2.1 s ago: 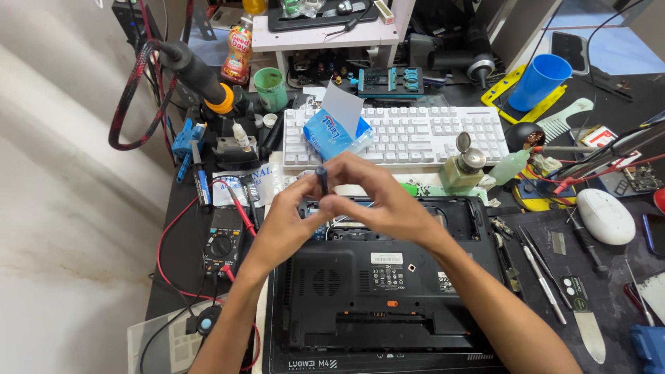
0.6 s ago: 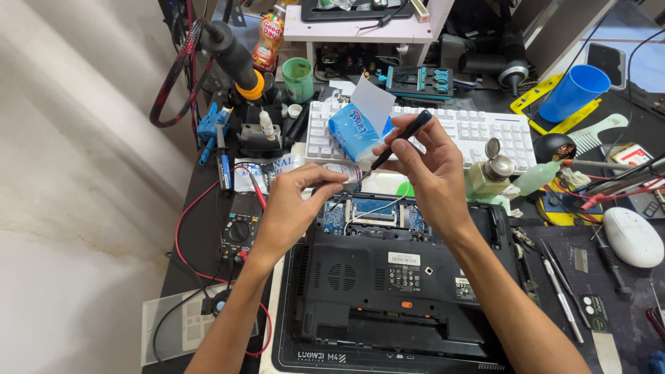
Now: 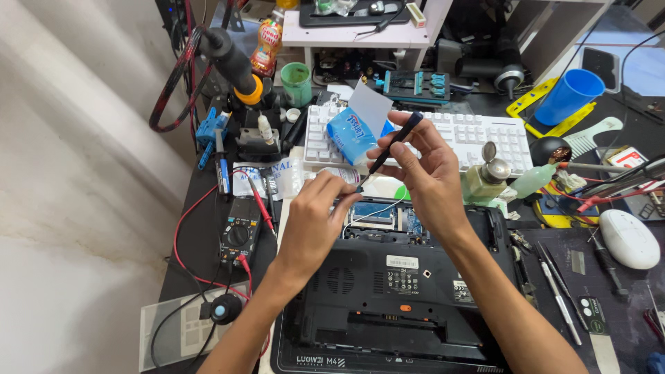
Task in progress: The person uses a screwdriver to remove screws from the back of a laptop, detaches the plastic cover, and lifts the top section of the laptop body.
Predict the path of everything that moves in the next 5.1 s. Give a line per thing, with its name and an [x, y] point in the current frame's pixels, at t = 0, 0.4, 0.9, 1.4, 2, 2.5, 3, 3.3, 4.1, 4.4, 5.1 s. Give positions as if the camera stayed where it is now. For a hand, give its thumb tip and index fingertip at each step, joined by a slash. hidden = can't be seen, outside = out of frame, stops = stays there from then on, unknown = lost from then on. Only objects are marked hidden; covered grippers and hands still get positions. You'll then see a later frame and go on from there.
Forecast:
black precision screwdriver: [388, 150] [398, 142] [387, 145] [318, 151] [317, 154] [330, 181] [339, 194] [512, 152] [569, 167] [572, 170] [571, 189]
left hand: [358, 198]/[350, 191] [367, 195]/[363, 186] [359, 187]/[349, 177] [297, 158]/[304, 157] [290, 153]/[299, 152] [273, 150]/[284, 148] [292, 154]/[305, 153] [340, 175]/[345, 171] [536, 185]/[543, 172] [556, 186]/[564, 180] [555, 209]/[557, 208]
right hand: [393, 146]/[390, 116] [400, 139]/[397, 112] [390, 141]/[388, 118] [321, 148]/[326, 117] [313, 154]/[333, 127] [329, 181]/[348, 152] [340, 196]/[360, 167] [528, 147]/[566, 130] [567, 156]/[613, 144] [566, 156]/[623, 146] [571, 188]/[610, 162]

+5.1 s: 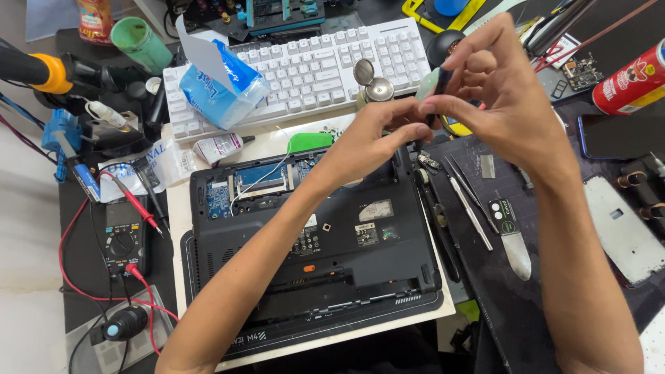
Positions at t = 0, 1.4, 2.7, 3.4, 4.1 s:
black precision screwdriver: [434, 105] [446, 106] [447, 123] [471, 101] [514, 193]
left hand: [426, 133]/[433, 128] [431, 131]/[439, 123] [430, 146]/[449, 139] [448, 165]/[430, 127] [396, 205]/[424, 196]
right hand: [432, 105]/[460, 61] [451, 99]/[481, 63] [464, 116]/[470, 96] [471, 102]/[464, 81] [497, 184]/[510, 151]

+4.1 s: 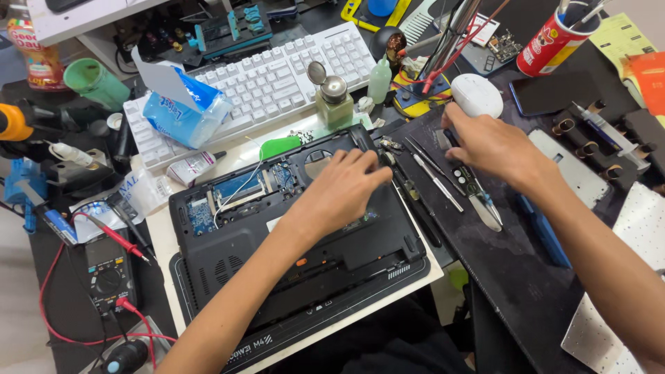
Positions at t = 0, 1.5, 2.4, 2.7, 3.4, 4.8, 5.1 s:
black Acer laptop: [296, 231] [296, 231] [296, 231] [296, 231] [293, 243] [293, 259] [295, 260]
silver optical drive: hidden hidden [401, 211] [401, 211] [396, 203] [406, 238] [410, 245]
left hand: [362, 191]/[385, 177] [373, 208]/[385, 192] [375, 209]/[395, 191] [387, 213]/[389, 188] [413, 283]/[402, 221] [409, 312]/[417, 295] [420, 314]/[395, 265]
right hand: [447, 157]/[451, 126] [391, 214]/[383, 170] [401, 208]/[390, 157] [401, 202]/[389, 165] [413, 225]/[389, 172] [412, 267]/[401, 204] [426, 303]/[392, 211]

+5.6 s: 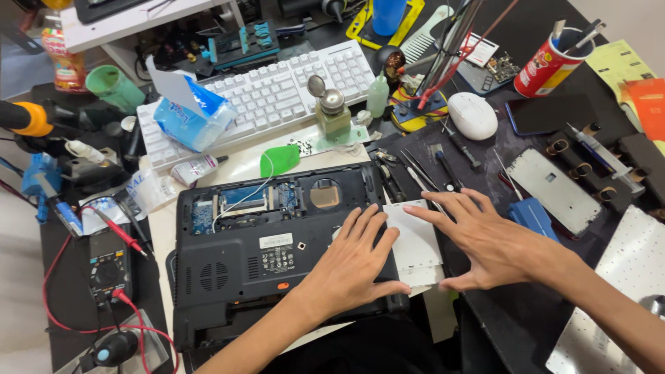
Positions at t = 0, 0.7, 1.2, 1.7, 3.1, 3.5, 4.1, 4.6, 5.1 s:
silver optical drive: [414, 243] [437, 242] [537, 215] [647, 292] [596, 321] hidden hidden hidden hidden
left hand: [408, 292]/[391, 231] [418, 286]/[400, 227] [461, 253]/[447, 187] [584, 272]/[580, 253] [385, 226]/[388, 225] [249, 218]/[247, 231] [176, 240]/[158, 228] [194, 250]/[164, 231] [196, 239]/[161, 227]
right hand: [441, 293]/[403, 206] [460, 288]/[413, 206] [556, 284]/[539, 183] [630, 360]/[643, 260] [501, 241]/[496, 193] [369, 216]/[356, 182] [363, 215]/[363, 178] [380, 212]/[394, 194] [370, 226]/[385, 206]

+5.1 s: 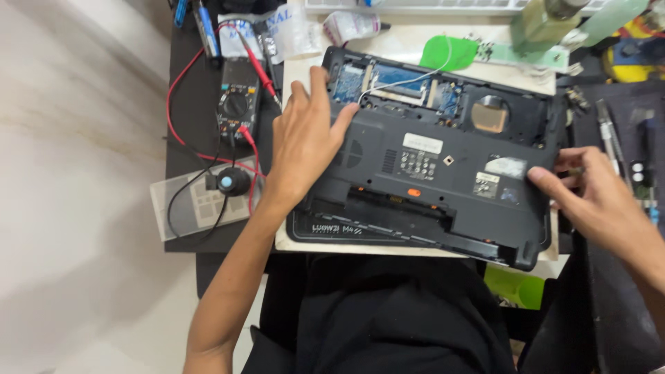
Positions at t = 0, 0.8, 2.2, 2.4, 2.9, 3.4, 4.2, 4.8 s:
black Acer laptop: [428, 158] [432, 164] [436, 173] [449, 166] [516, 61] [493, 49] [473, 71] [486, 70]
left hand: [355, 105]/[325, 75] [342, 87]/[320, 78] [335, 87]/[322, 74] [332, 73]/[318, 58] [309, 19]/outside [314, 51]/outside [308, 72]/[250, 1] [485, 89]/outside
right hand: [537, 176]/[561, 160] [562, 177]/[570, 159] [589, 183]/[594, 175] [615, 180]/[630, 170] outside outside [660, 116]/outside [650, 119]/outside

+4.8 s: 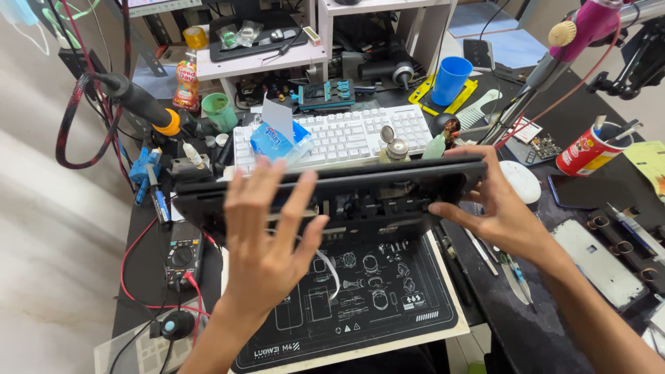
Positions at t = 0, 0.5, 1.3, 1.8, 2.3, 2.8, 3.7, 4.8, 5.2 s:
black Acer laptop: [335, 203] [338, 258] [329, 246] [333, 240] [337, 264] [338, 285] [345, 263] [333, 266] [331, 267]
left hand: [322, 215]/[307, 175] [356, 271]/[370, 257] [357, 280]/[369, 263] [355, 289]/[369, 278] [373, 339]/[376, 322] [378, 344]/[379, 333] [367, 333]/[369, 319] [318, 259]/[293, 242] [301, 247]/[279, 227]
right hand: [436, 211]/[451, 158] [449, 258]/[439, 234] [442, 199]/[419, 182] [432, 176]/[385, 152] [389, 208]/[382, 168] [369, 233]/[370, 211] [381, 230]/[367, 217] [385, 232]/[374, 217] [373, 205]/[374, 186]

